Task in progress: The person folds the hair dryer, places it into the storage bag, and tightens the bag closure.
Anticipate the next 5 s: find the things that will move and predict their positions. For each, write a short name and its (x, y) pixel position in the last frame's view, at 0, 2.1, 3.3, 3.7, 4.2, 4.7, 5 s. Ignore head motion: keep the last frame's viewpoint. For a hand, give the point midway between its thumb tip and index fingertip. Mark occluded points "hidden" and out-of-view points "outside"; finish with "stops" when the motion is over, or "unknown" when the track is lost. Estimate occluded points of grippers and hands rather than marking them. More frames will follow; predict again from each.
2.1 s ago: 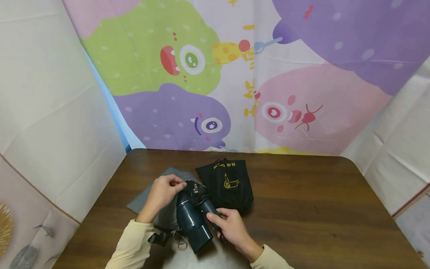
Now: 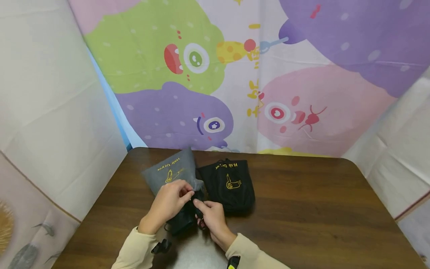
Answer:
dark teal folding hair dryer: (187, 215) (187, 224) hidden hidden hidden hidden hidden
gray drawstring storage bag: (173, 183) (176, 192) (180, 195) stops
left hand: (192, 190) (198, 199) (199, 202) (200, 204) (200, 206) (196, 207) (192, 207)
right hand: (193, 200) (188, 197) (212, 205) (208, 214) (211, 218) (215, 211) (217, 206)

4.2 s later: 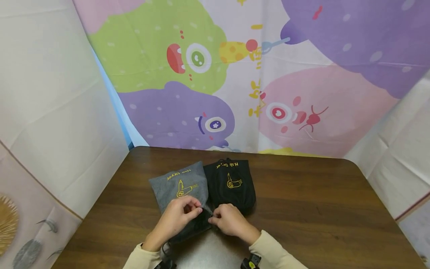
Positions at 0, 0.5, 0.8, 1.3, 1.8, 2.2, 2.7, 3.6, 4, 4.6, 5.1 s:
gray drawstring storage bag: (181, 194) (182, 194) (183, 194) (184, 194) (187, 194) (187, 194) (186, 193) (188, 197) (190, 208) stops
left hand: (201, 205) (197, 206) (193, 205) (189, 206) (180, 211) (173, 221) (172, 217) (155, 200) (152, 201) (154, 204) (153, 194)
right hand: (212, 217) (216, 210) (218, 204) (221, 196) (231, 187) (231, 189) (229, 190) (237, 180) (241, 177) (247, 174) (245, 172)

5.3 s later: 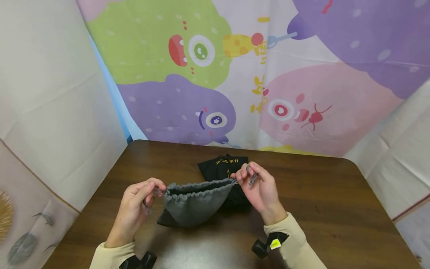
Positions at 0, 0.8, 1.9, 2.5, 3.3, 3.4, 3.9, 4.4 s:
gray drawstring storage bag: (195, 205) (194, 207) (196, 212) (197, 216) (190, 218) (190, 219) (189, 219) (183, 215)
left hand: (153, 189) (132, 182) (130, 184) (158, 200) (165, 199) (165, 199) (166, 202) (160, 198)
right hand: (247, 168) (264, 167) (277, 176) (251, 196) (221, 199) (218, 203) (209, 214) (207, 205)

